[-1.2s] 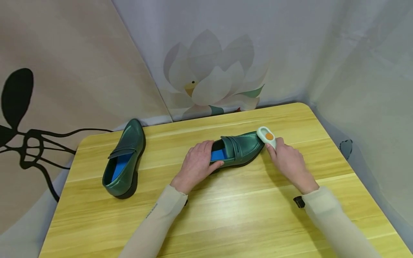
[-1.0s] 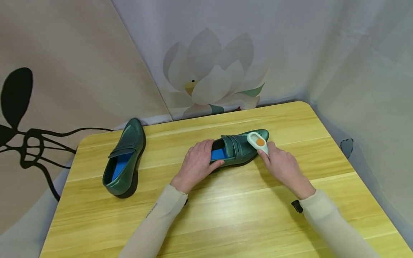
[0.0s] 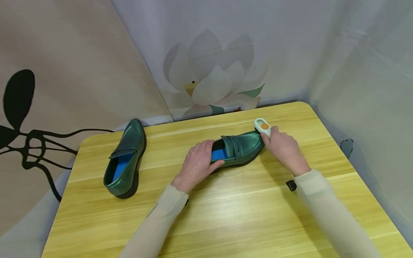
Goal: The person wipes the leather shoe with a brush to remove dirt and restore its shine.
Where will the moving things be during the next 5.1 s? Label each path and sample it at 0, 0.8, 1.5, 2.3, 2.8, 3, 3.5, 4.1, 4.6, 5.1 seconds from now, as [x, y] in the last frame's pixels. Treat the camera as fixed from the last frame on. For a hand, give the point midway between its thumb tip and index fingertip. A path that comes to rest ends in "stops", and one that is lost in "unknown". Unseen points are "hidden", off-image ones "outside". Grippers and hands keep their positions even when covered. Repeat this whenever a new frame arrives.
white shoe brush with orange button: [265, 129] [268, 131] [271, 136] [273, 135] [257, 145] [271, 133] [270, 137] [271, 127] [257, 144] [266, 133]
left hand: [215, 151] [215, 152] [215, 152] [215, 161] [211, 151] [211, 151] [209, 148] stops
right hand: [264, 136] [268, 137] [270, 141] [272, 140] [258, 149] [270, 138] [270, 143] [270, 132] [258, 149] [266, 137]

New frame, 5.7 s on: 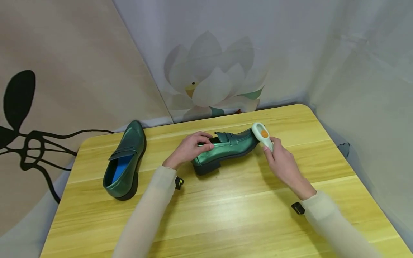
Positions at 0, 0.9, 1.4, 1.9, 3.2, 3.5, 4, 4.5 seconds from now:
white shoe brush with orange button: [264, 137] [270, 129] [270, 131] [273, 125] [270, 138] [268, 138] stops
right hand: [263, 143] [269, 134] [270, 136] [273, 129] [269, 143] [267, 143] [265, 143] [265, 141]

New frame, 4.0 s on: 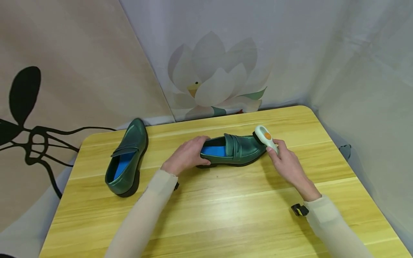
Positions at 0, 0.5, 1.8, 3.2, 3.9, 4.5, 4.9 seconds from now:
green leather loafer: [234, 150] [235, 146] [231, 141] [230, 148] [231, 148] [231, 143] [231, 142]
white shoe brush with orange button: [267, 139] [267, 138] [269, 135] [271, 143] [276, 141] [283, 131] [279, 129]
right hand: [266, 144] [266, 142] [267, 139] [270, 148] [275, 147] [281, 136] [278, 135]

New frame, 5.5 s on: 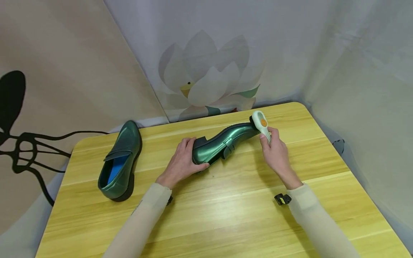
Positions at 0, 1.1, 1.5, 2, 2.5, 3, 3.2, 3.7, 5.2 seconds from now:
white shoe brush with orange button: [262, 126] [273, 129] [240, 138] [259, 129] [241, 133] [237, 141] [232, 144] [248, 133] [256, 134]
right hand: [259, 131] [268, 136] [241, 143] [256, 135] [242, 137] [238, 145] [235, 148] [248, 138] [255, 138]

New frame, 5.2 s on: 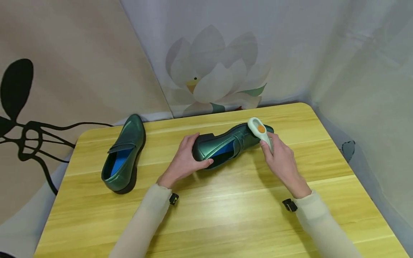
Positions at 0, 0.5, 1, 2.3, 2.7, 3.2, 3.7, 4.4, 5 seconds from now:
white shoe brush with orange button: [261, 133] [244, 138] [233, 146] [228, 142] [251, 136] [229, 141] [257, 138] [274, 137] [224, 147]
left hand: [202, 147] [206, 146] [208, 147] [212, 150] stops
right hand: [259, 137] [245, 145] [236, 151] [232, 150] [251, 144] [232, 148] [258, 144] [273, 143] [226, 154]

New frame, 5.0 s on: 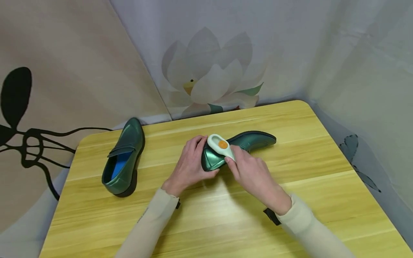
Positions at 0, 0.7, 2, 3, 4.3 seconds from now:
white shoe brush with orange button: [222, 147] [274, 134] [267, 133] [279, 133] [283, 134]
right hand: [225, 153] [274, 140] [266, 139] [278, 139] [283, 141]

